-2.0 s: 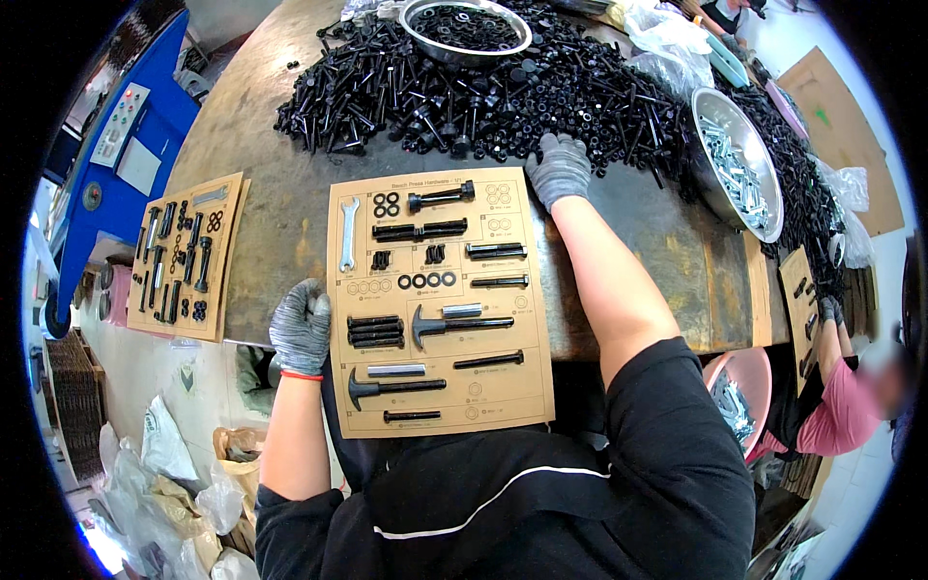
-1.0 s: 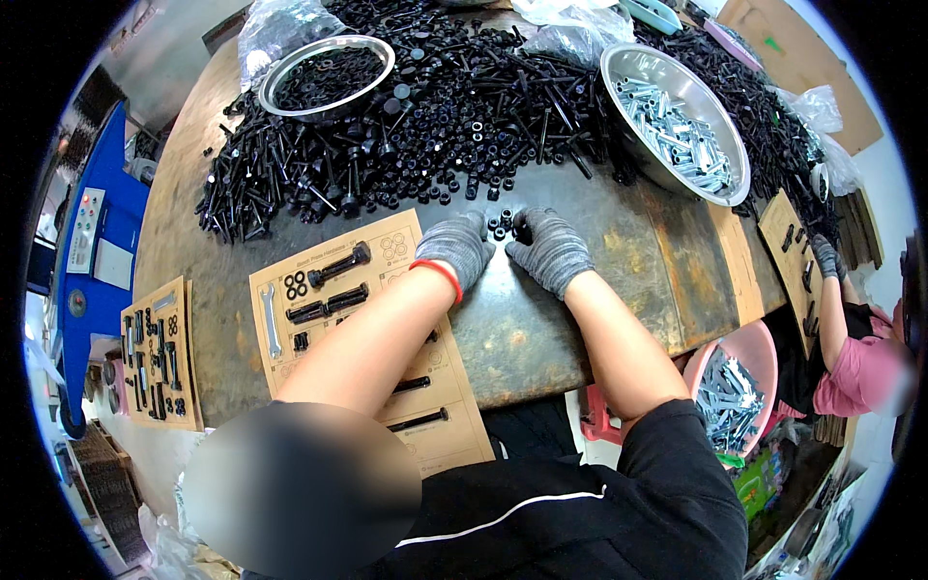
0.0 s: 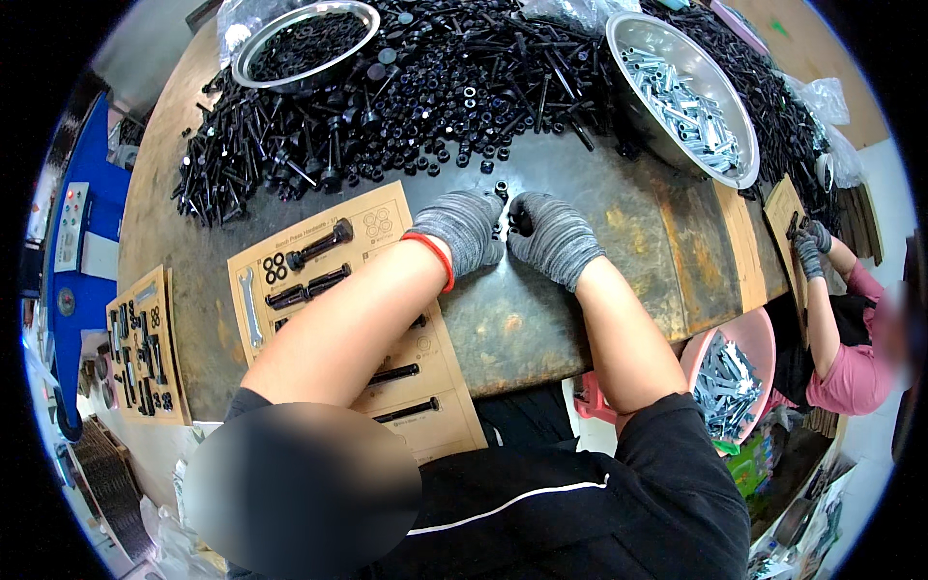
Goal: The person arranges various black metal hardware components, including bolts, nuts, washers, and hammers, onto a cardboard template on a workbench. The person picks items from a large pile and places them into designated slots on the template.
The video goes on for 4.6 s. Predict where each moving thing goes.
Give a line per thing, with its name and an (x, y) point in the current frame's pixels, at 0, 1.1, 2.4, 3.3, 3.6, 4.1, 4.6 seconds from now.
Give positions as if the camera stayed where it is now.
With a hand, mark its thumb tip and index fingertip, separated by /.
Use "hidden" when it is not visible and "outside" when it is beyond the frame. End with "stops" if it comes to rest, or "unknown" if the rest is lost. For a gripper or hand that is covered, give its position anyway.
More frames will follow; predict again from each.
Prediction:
bunch of four black nuts: (506, 223) (383, 219) hidden (377, 223) stops
bunch of four black nuts: hidden (494, 194) (478, 196) (276, 359) (287, 355) (278, 359) (278, 359)
left hand: (495, 250)/(485, 220) (375, 239)/(364, 204) (480, 212)/(483, 185) (284, 367)/(277, 351) (285, 365)/(277, 346) (258, 363)/(243, 351) (251, 359)/(240, 351)
right hand: (516, 237)/(517, 211) (392, 235)/(397, 215) (495, 201)/(498, 185) (324, 341)/(312, 324) (312, 351)/(304, 336) (499, 172)/(505, 153) (514, 162)/(516, 143)

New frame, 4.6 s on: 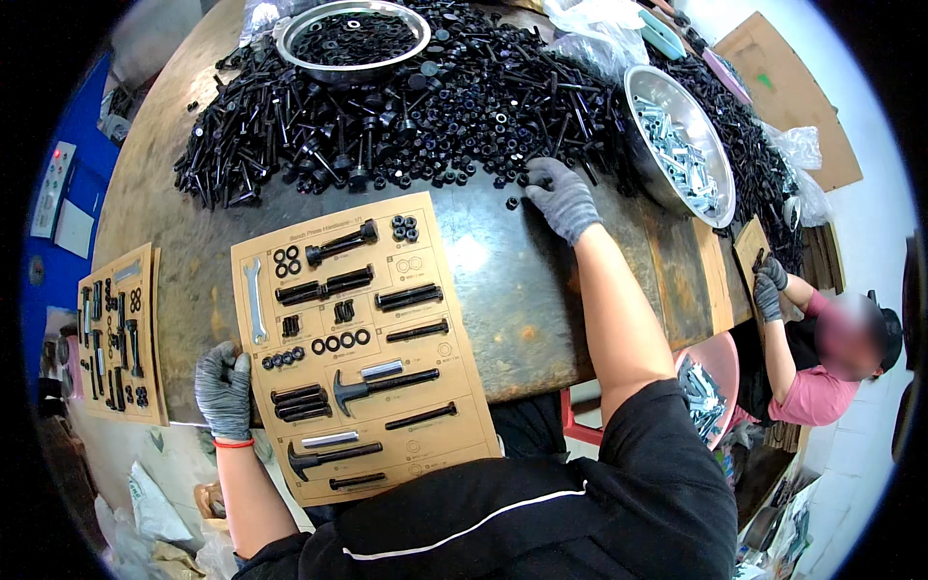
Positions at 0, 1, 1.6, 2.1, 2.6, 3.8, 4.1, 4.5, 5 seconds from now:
pair of black nuts: (516, 194) (485, 227) (409, 264) stops
black hex nut: hidden hidden hidden hidden (499, 193) (441, 348) stops
black hex nut: hidden hidden hidden hidden hidden hidden (463, 359) (414, 442) (414, 440)
right hand: (525, 187)/(528, 170) (485, 236)/(483, 221) (493, 191)/(498, 176) (504, 183)/(522, 172) (494, 192)/(502, 183) (453, 349)/(448, 334) (464, 372)/(461, 357) (419, 452)/(416, 435) (422, 473)/(421, 448)

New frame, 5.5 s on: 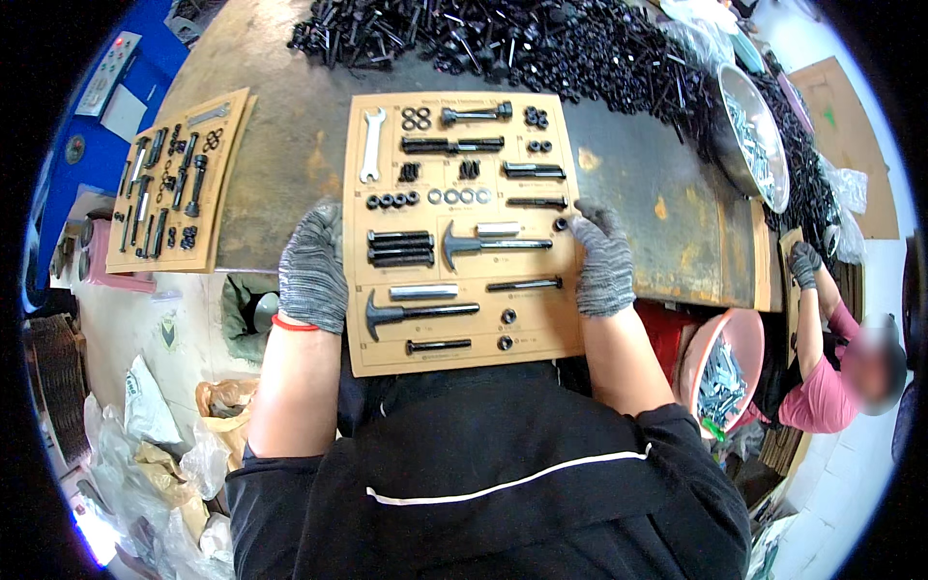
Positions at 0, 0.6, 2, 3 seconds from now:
cardboard hardware template: (461, 228) (366, 196) (163, 220) (195, 202)
bunch of four black nuts: (535, 117) (422, 37) (158, 145) hidden
bunch of four black nuts: (392, 200) (297, 200) (186, 242) hidden
pair of black nuts: (539, 146) (435, 62) (170, 143) hidden
black hex nut: (560, 223) (494, 127) (202, 127) hidden
black hex nut: (509, 316) (481, 271) (263, 153) hidden
black hex nut: (505, 342) (490, 308) (278, 155) hidden
left hand: (332, 206)/(348, 195) (218, 262)/(241, 224) (197, 309)/(196, 293) (541, 363)/(547, 345)
right hand: (570, 220)/(577, 203) (535, 112)/(529, 94) (323, 100)/(316, 92) (554, 330)/(555, 299)

